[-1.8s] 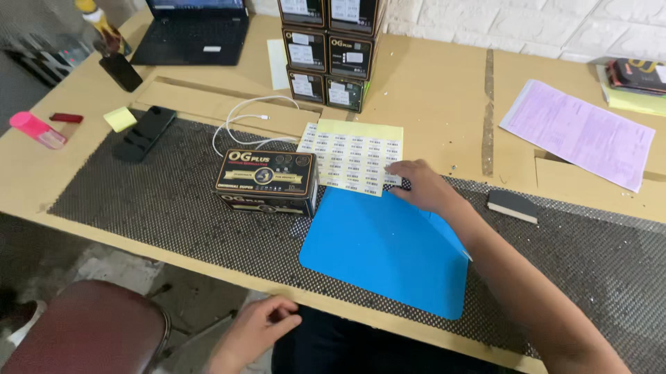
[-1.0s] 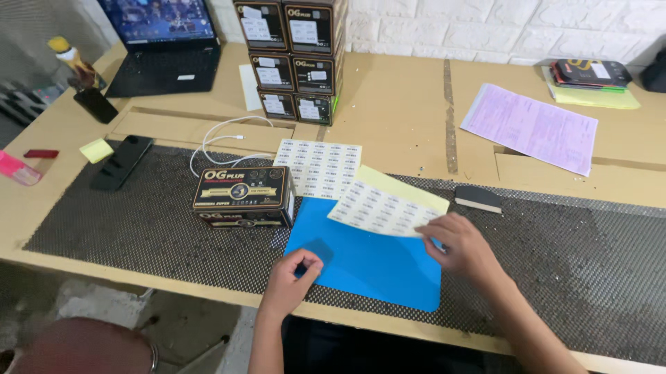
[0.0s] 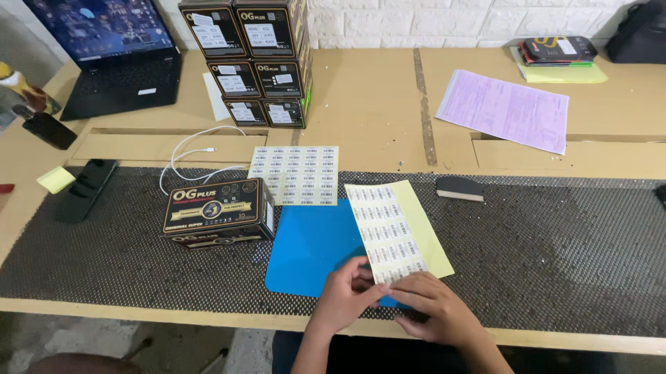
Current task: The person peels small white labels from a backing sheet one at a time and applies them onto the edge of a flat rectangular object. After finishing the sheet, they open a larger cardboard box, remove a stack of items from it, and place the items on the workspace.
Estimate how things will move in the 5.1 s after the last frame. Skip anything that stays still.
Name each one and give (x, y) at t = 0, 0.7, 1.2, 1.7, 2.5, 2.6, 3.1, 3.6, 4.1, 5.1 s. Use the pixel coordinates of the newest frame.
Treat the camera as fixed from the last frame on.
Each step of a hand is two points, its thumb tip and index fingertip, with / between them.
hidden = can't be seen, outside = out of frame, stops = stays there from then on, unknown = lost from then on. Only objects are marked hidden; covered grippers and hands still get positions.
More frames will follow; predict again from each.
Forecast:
yellow backing sheet of barcode labels, partly used: (396, 232) (389, 232) (389, 236) (386, 236) (382, 235) (383, 233) (391, 235) (389, 236) (395, 236) (397, 240)
small white barcode label: hidden (418, 273) (413, 276) (408, 276) (401, 274) (406, 272) (415, 271) (409, 274) (513, 298) (515, 349)
left hand: (386, 285)/(380, 262) (373, 277)/(349, 235) (363, 282)/(370, 265) (360, 282)/(367, 267) (369, 282)/(358, 263) (371, 280)/(358, 253) (379, 279)/(364, 246) (380, 278)/(370, 245) (382, 279)/(373, 254) (383, 284)/(370, 250)
right hand: (396, 314)/(385, 293) (413, 286)/(409, 263) (411, 289)/(404, 265) (401, 289)/(398, 270) (401, 293)/(397, 269) (404, 288)/(401, 271) (409, 284)/(408, 272) (408, 285)/(409, 278) (505, 310)/(508, 302) (499, 354)/(501, 336)

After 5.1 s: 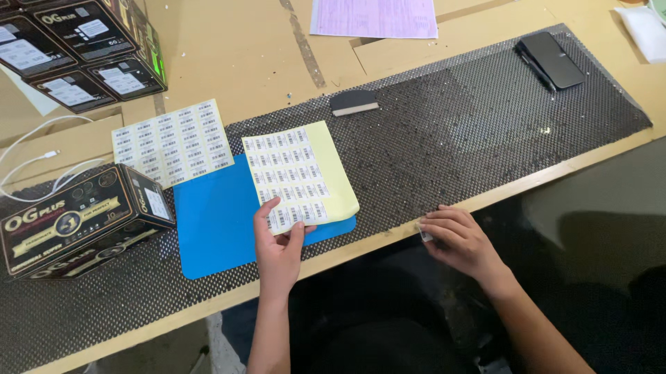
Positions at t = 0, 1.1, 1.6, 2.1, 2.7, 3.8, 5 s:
yellow backing sheet of barcode labels, partly used: (299, 178) (296, 176) (292, 179) (289, 185) (306, 185) (312, 188) (287, 186)
small white barcode label: (319, 211) (315, 210) (317, 214) (320, 218) (379, 205) (415, 231) (412, 239)
left hand: (299, 226)/(276, 198) (298, 227)/(276, 198) (301, 223)/(264, 187) (307, 227)/(273, 189) (309, 230)/(283, 192) (305, 232)/(277, 199) (302, 235)/(248, 192)
right hand: (423, 241)/(419, 226) (366, 229)/(362, 210) (325, 225)/(319, 214) (330, 219)/(323, 216) (387, 209)/(384, 203) (416, 240)/(411, 221) (322, 221)/(319, 186)

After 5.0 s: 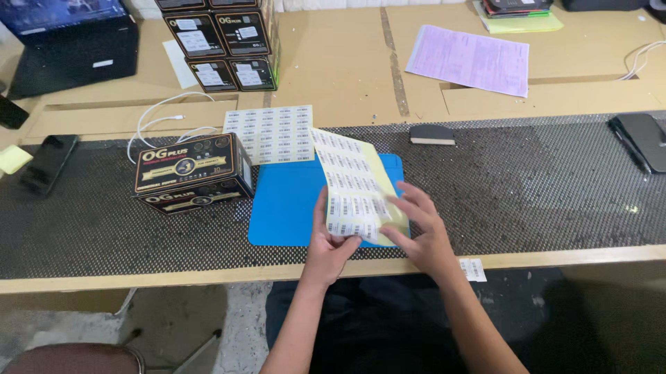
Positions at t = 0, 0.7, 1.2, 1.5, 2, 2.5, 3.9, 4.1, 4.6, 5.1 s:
yellow backing sheet of barcode labels, partly used: (360, 189) (350, 211) (357, 208) (356, 211) (356, 213) (357, 213) (356, 214) (367, 212) (361, 218) (360, 219)
small white barcode label: (370, 232) (369, 234) (424, 233) (468, 260) (459, 266) stops
small white barcode label: hidden hidden (379, 226) (383, 225) (383, 226) (383, 226) (381, 235) (414, 233) (452, 265) (449, 267)
left hand: (361, 236)/(325, 185) (353, 246)/(357, 226) (348, 248)/(353, 225) (349, 250)/(351, 225) (349, 250)/(351, 222) (349, 249)/(351, 222) (348, 251)/(357, 229) (347, 252)/(357, 227) (345, 253)/(352, 224) (345, 254)/(350, 225)
right hand: (382, 229)/(389, 197) (374, 243)/(372, 232) (429, 243)/(435, 239) (467, 270)/(470, 249) (456, 276)/(456, 257) (455, 277)/(457, 259) (385, 245)/(384, 237) (409, 234)/(414, 232) (449, 273)/(448, 252) (446, 275)/(448, 256)

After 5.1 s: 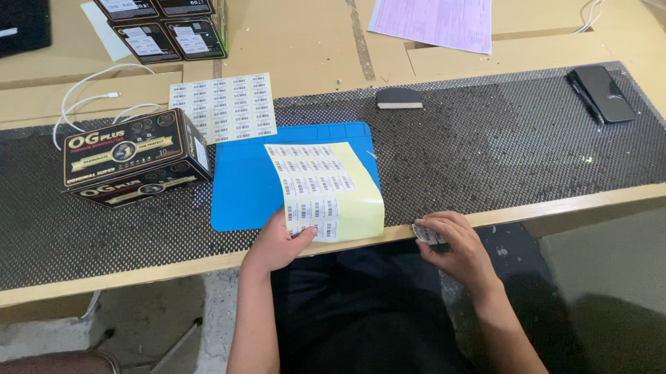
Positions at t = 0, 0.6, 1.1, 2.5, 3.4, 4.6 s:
yellow backing sheet of barcode labels, partly used: (328, 192) (327, 191) (331, 191) (330, 208) (341, 188) (332, 200)
small white barcode label: hidden hidden (341, 182) (338, 203) (377, 178) (412, 234)
small white barcode label: hidden hidden (352, 181) hidden (361, 200) (353, 194)
right hand: (418, 241)/(419, 222) (414, 243)/(411, 228) (416, 245)/(412, 225) (345, 217)/(338, 208) (379, 190)/(383, 185) (409, 243)/(406, 222)

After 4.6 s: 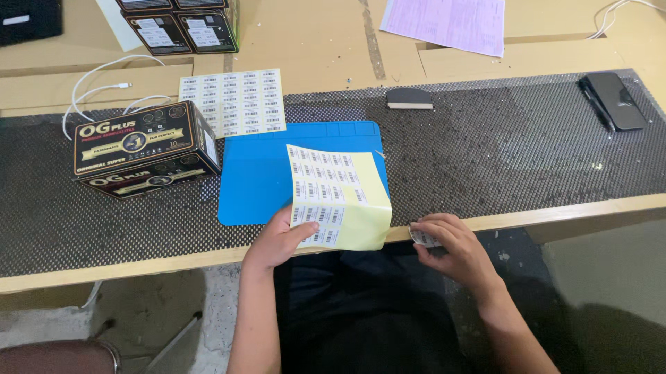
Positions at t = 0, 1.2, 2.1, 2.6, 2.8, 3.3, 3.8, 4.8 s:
yellow backing sheet of barcode labels, partly used: (339, 199) (339, 198) (340, 213) (338, 215) (342, 218) stops
small white barcode label: (360, 194) (360, 193) (363, 211) (362, 218) (378, 219) (410, 235) (407, 233) (406, 239)
left hand: (318, 227)/(326, 200) (317, 226)/(326, 201) (324, 227)/(336, 211) (327, 236)/(339, 212) (326, 237)/(338, 216) (322, 232)/(334, 212) stops
right hand: (414, 245)/(413, 224) (420, 250)/(415, 229) (363, 226)/(363, 214) (370, 227)/(370, 222) (381, 223)/(383, 220) (415, 248)/(414, 229) (407, 244)/(406, 224) (399, 260)/(398, 234)

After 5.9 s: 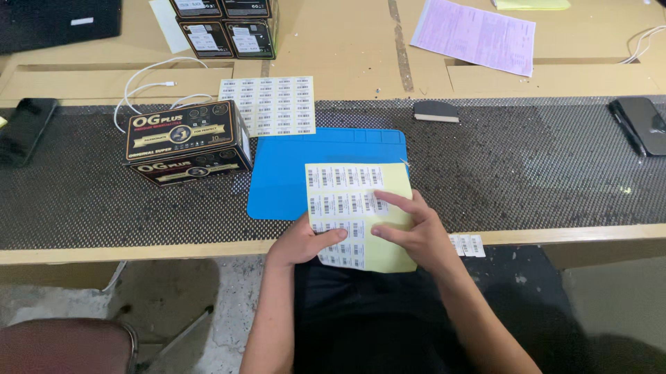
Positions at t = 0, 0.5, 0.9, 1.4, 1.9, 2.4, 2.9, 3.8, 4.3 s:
yellow backing sheet of barcode labels, partly used: (360, 216) (363, 224) (365, 230) (366, 229) (345, 231) (344, 228) stops
small white barcode label: (367, 203) (369, 205) (372, 215) (380, 219) (416, 234) (415, 244) stops
left hand: (346, 237)/(353, 201) (348, 235)/(360, 210) (347, 239)/(361, 215) (352, 242)/(365, 213) (328, 232)/(334, 208) stops
right hand: (371, 233)/(377, 193) (374, 224)/(372, 199) (378, 222)/(372, 215) (384, 229)/(385, 223) (415, 244)/(417, 228) (415, 252)/(413, 237) (414, 254)/(414, 237) (413, 262)/(410, 243) (421, 259)/(418, 236)

